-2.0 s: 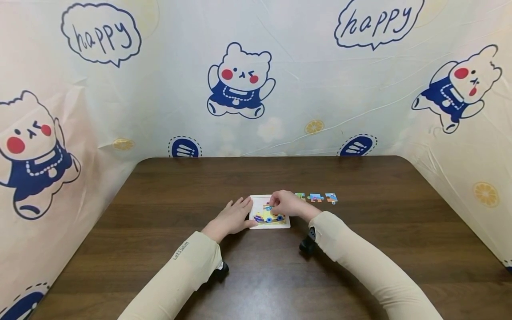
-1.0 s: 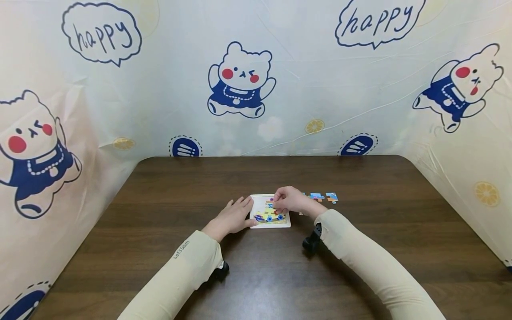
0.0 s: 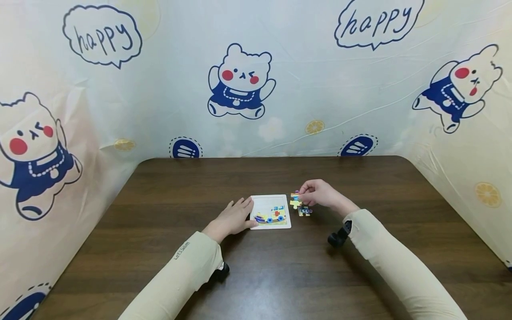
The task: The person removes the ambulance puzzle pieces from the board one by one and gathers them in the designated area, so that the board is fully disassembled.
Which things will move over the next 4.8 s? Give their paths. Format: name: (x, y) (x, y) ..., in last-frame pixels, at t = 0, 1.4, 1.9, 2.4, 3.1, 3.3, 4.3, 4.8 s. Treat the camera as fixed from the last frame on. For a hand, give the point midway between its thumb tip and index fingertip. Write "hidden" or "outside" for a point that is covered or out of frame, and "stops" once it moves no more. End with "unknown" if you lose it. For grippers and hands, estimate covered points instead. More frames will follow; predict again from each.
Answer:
yellow and red center puzzle piece: (296, 200) (319, 211) stops
right hand: (292, 197) (314, 206) (314, 207) (312, 204) (287, 199) (281, 202) (269, 212) (269, 211)

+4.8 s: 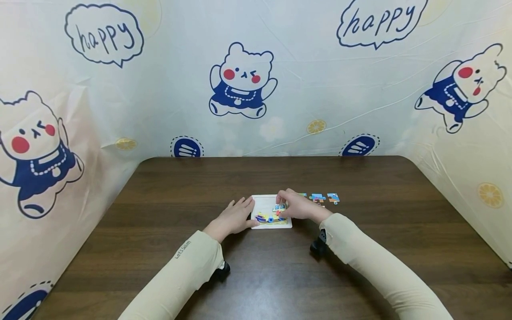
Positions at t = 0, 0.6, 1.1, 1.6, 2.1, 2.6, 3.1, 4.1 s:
puzzle piece with ambulance windows: (279, 209) (279, 210) (280, 210) (280, 211) (294, 206) (312, 201) (324, 202) (337, 210)
right hand: (271, 211) (274, 208) (275, 208) (277, 209) (291, 202) (309, 198) (323, 198) (333, 206)

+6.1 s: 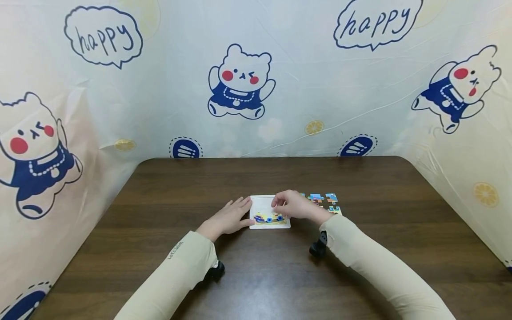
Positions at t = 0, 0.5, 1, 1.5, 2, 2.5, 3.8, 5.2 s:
corner puzzle piece with blue stripe: (259, 220) (259, 219) (259, 219) (259, 217) (260, 215) (266, 214) (306, 223) (307, 226)
right hand: (266, 211) (255, 218) (255, 219) (255, 217) (256, 216) (262, 213) (303, 219) (299, 214)

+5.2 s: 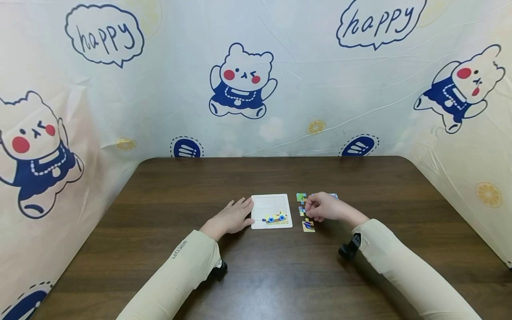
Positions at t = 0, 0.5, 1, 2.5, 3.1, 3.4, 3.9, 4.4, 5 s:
edge puzzle piece with blue wheel: (271, 219) (271, 219) (271, 219) (271, 219) (271, 218) (271, 218) (282, 212) (301, 208) (319, 216)
right hand: (300, 214) (285, 211) (270, 213) (268, 215) (269, 216) (269, 214) (280, 208) (298, 206) (316, 212)

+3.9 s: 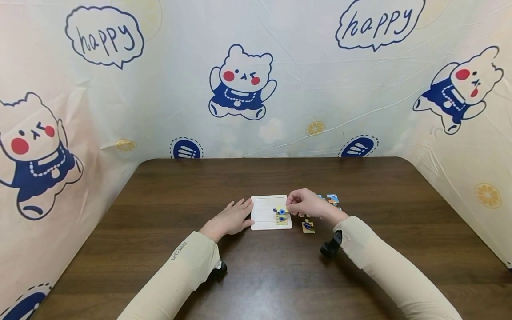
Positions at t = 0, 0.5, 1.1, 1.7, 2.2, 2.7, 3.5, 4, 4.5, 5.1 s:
edge puzzle piece with blue wheel: (282, 212) (300, 209) (318, 217) (325, 227) stops
right hand: (280, 209) (298, 207) (316, 213) (322, 222) (321, 222) (320, 221) (300, 212) (287, 214) (278, 215) (275, 219)

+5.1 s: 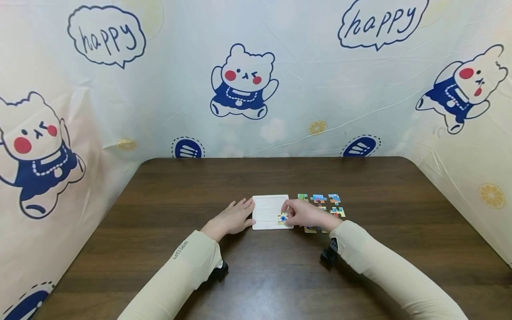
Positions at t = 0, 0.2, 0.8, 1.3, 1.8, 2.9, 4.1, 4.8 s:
corner puzzle piece with blue wheel: (283, 218) (283, 218) (284, 217) (283, 218) (284, 216) (310, 207) (345, 225) (344, 228)
right hand: (276, 219) (276, 218) (278, 213) (278, 213) (279, 211) (306, 203) (339, 219) (339, 221)

